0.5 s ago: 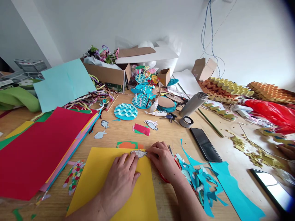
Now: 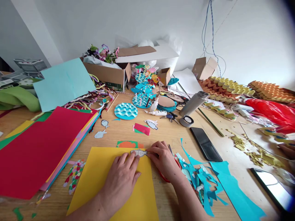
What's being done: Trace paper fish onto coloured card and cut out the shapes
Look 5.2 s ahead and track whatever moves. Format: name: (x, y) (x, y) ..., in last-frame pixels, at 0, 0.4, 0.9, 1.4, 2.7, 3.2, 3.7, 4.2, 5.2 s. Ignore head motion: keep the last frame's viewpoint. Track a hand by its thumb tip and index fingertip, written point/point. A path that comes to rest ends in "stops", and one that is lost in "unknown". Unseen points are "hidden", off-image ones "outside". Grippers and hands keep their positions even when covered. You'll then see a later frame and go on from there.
grey pen with black tip: (173, 157) (173, 157) (173, 157) (173, 157) (173, 157) (173, 157) (173, 157) (173, 157) (185, 139)
right hand: (150, 153)/(144, 151) (152, 150)/(146, 149) (150, 153)/(144, 152) (149, 153)/(144, 153) (156, 146)/(152, 146) (157, 146)/(153, 146) (171, 139)/(167, 138) (183, 140)/(180, 142) (182, 141)/(182, 142)

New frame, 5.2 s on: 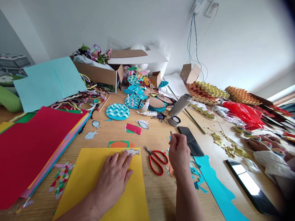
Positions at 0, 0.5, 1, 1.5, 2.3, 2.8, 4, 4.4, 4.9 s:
grey pen with black tip: (172, 136) (161, 149) (162, 143) (156, 149) (148, 144) (139, 141) (135, 142) stops
red-handled scissors: (155, 159) (153, 153) (155, 144) stops
right hand: (169, 138)/(169, 140) (154, 150)/(157, 155) (161, 135)/(157, 135) (158, 138)/(154, 135) (137, 143)/(140, 144) (132, 140)/(134, 143) (129, 140)/(131, 146) (129, 141)/(131, 146) (131, 140)/(133, 145)

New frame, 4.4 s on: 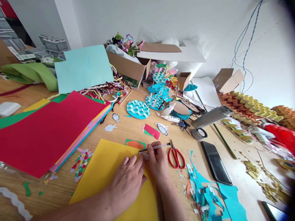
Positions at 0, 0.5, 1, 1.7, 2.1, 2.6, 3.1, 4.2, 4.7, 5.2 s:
grey pen with black tip: (155, 147) (156, 147) (159, 147) (159, 147) (159, 147) (160, 148) (161, 148) (164, 147) (165, 148) (166, 149)
right hand: (149, 144)/(150, 151) (151, 144)/(152, 150) (154, 144)/(154, 149) (152, 146)/(154, 151) (152, 145)/(154, 151) (153, 146)/(155, 152) (155, 146)/(156, 151) (155, 146)/(157, 151) (157, 146)/(158, 152) (154, 150)/(155, 152)

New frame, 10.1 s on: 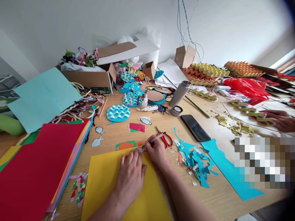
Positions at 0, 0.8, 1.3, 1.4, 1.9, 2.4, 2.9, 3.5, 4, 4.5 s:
right hand: (147, 142)/(148, 145) (148, 143)/(149, 144) (149, 142)/(150, 144) (149, 142)/(150, 144) (150, 142)/(151, 143) (152, 141)/(152, 143) stops

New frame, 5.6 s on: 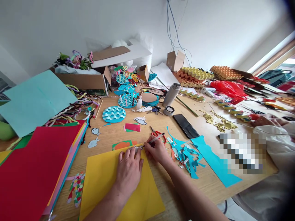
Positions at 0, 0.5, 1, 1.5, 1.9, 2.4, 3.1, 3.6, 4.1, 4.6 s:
grey pen with black tip: (153, 140) (154, 141) (155, 142) (155, 143) (155, 143) (154, 144) (149, 148) (150, 147) (152, 145) (152, 145)
left hand: (141, 158)/(141, 149) (141, 158)/(141, 148) (141, 158)/(142, 148) (141, 158)/(142, 149) (141, 158)/(142, 149) (133, 159)/(138, 145) (130, 158)/(136, 146) (131, 158)/(137, 149) (134, 159)/(138, 151) (135, 159)/(139, 150)
right hand: (145, 144)/(148, 145) (146, 143)/(148, 146) (147, 143)/(149, 146) (149, 144)/(150, 147) (149, 144)/(150, 147) (144, 146)/(146, 148) (142, 151)/(142, 152) (143, 149)/(143, 152) (144, 147)/(145, 150) (145, 146)/(145, 149)

